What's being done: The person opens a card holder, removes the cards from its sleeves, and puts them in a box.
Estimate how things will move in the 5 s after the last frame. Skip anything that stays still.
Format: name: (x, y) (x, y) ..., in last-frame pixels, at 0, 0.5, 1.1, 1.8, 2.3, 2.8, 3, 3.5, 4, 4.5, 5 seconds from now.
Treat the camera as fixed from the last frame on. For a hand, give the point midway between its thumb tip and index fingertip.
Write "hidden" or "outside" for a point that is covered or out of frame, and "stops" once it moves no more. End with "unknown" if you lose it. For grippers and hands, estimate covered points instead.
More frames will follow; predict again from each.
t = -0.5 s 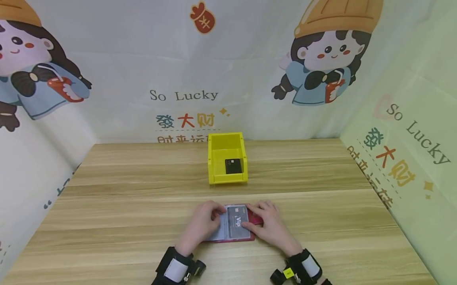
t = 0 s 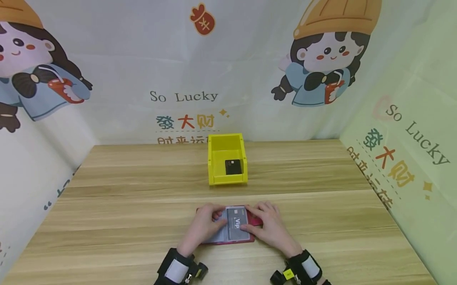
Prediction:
black VIP card: (237, 223) (237, 223) (237, 223) (237, 223) (237, 224) (235, 223) (234, 223) (225, 223) (221, 223) (212, 217) (218, 197)
left hand: (221, 210) (222, 209) (223, 209) (222, 210) (222, 212) (220, 213) (219, 214) (210, 214) (212, 213) (204, 208) (207, 188)

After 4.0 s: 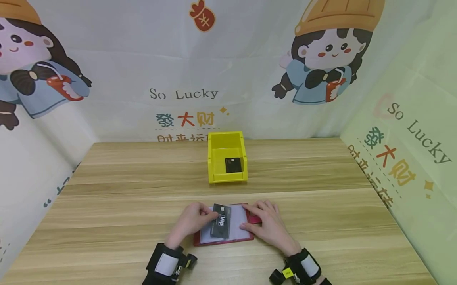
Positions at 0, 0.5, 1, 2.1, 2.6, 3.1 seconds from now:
black VIP card: (221, 221) (212, 215) (217, 195) (231, 160) (234, 163) (234, 164)
left hand: (212, 212) (204, 206) (206, 186) (224, 156) (226, 163) (229, 166)

